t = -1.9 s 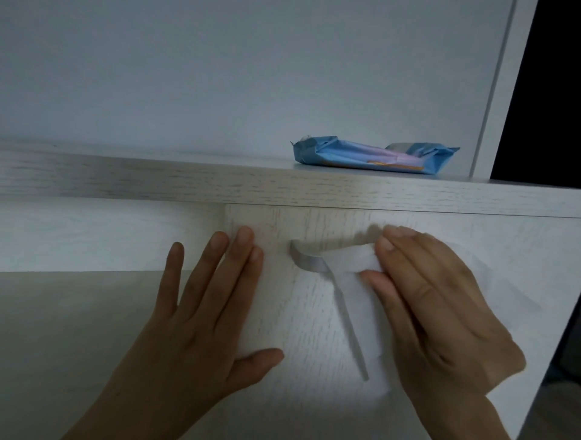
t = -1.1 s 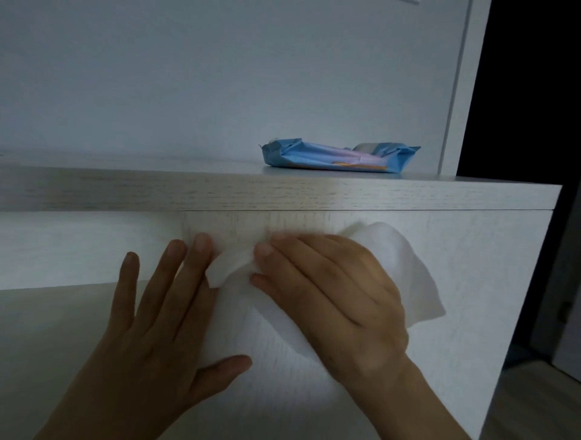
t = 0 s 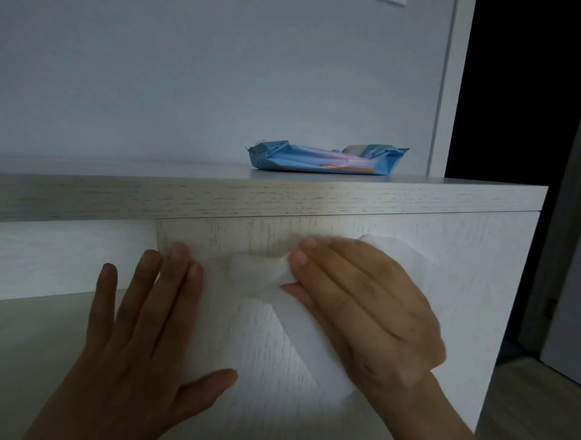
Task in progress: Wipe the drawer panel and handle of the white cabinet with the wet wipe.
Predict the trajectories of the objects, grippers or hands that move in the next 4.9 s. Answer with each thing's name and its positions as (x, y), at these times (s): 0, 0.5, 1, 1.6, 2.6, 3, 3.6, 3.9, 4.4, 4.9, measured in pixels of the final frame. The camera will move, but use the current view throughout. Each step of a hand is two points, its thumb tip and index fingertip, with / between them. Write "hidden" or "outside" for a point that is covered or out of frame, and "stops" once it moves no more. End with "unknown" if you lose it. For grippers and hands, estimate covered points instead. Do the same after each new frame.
white wet wipe: (312, 303) (297, 314) (301, 290) (303, 302) (295, 302) (278, 298) (287, 288) (303, 290) (306, 287) (351, 288)
left hand: (236, 345)/(196, 253) (239, 348)/(199, 252) (241, 347)/(194, 253) (238, 349)/(191, 254) (240, 351)/(202, 254) (239, 352)/(207, 260) (238, 348)/(204, 259) (240, 350)/(193, 255) stops

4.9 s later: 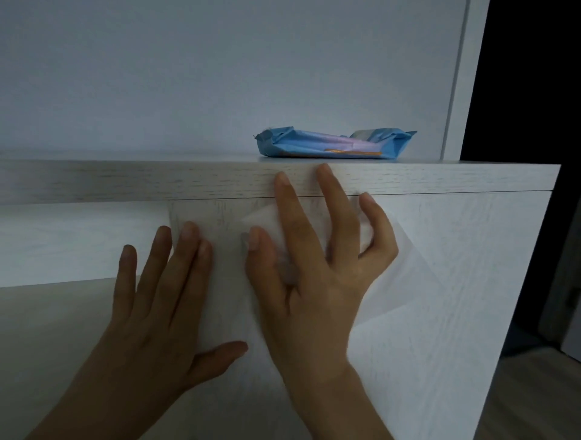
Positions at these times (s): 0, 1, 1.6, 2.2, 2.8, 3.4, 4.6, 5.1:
white wet wipe: (350, 263) (341, 271) (312, 272) (332, 267) (337, 284) (312, 273) (317, 274) (328, 254)
left hand: (249, 323)/(203, 233) (248, 324)/(202, 234) (248, 323)/(202, 234) (248, 324)/(201, 235) (247, 327)/(203, 234) (248, 325)/(202, 234) (247, 326)/(213, 240) (246, 327)/(204, 235)
right hand: (272, 218)/(289, 173) (274, 235)/(294, 185) (278, 242)/(286, 190) (279, 242)/(290, 191) (283, 235)/(298, 186) (271, 267)/(287, 196) (254, 260)/(249, 231) (345, 243)/(349, 214)

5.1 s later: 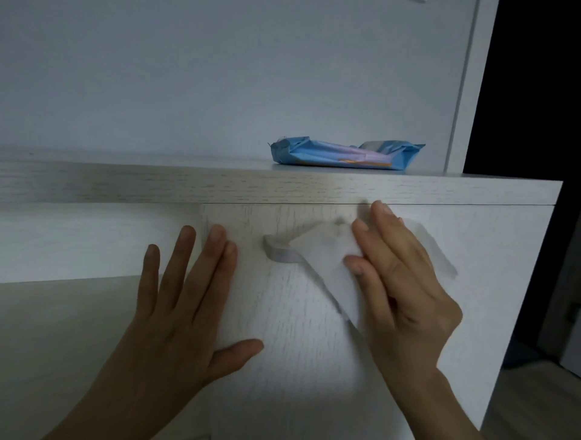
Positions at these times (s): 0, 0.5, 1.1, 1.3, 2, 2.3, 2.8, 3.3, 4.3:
white wet wipe: (345, 259) (328, 263) (348, 279) (338, 262) (367, 282) (355, 292) (309, 261) (311, 268) (326, 262)
right hand: (363, 248)/(366, 221) (344, 248)/(351, 226) (299, 250)/(300, 226) (356, 246)/(361, 225) (288, 256)/(291, 217) (302, 251)/(305, 231) (281, 285)/(306, 207) (295, 269)/(301, 228) (275, 244)/(275, 207)

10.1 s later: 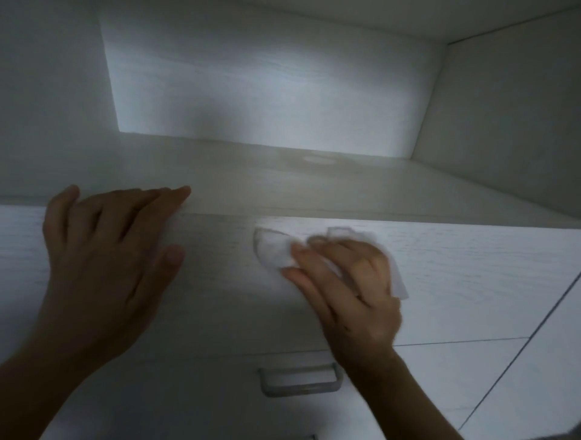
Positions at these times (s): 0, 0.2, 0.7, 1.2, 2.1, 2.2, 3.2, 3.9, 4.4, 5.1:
left hand: (182, 232)/(178, 192) (179, 228)/(175, 192) (179, 225)/(177, 191) (179, 225)/(179, 192) (191, 224)/(167, 195) (191, 227)/(168, 197) (198, 229)/(172, 198) (199, 232)/(174, 207) (200, 233)/(178, 205) (198, 224)/(166, 196)
right hand: (298, 260)/(307, 238) (333, 260)/(337, 241) (274, 269)/(276, 246) (285, 263)/(281, 236) (274, 258)/(274, 235) (281, 258)/(280, 232) (303, 262)/(308, 245) (311, 260)/(315, 236) (300, 259)/(310, 234) (294, 258)/(308, 240)

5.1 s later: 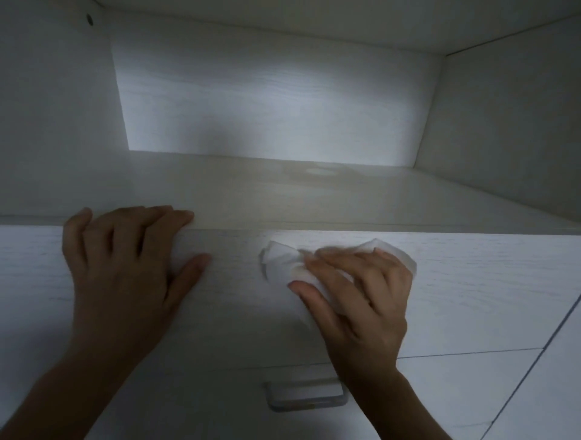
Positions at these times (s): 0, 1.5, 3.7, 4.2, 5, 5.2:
white wet wipe: (313, 272) (298, 274) (321, 279) (298, 269) (275, 262) (272, 249)
right hand: (296, 271)/(309, 253) (296, 276)/(307, 251) (321, 311)/(359, 258) (271, 274)/(273, 253) (285, 269)/(285, 246) (270, 264)/(273, 242)

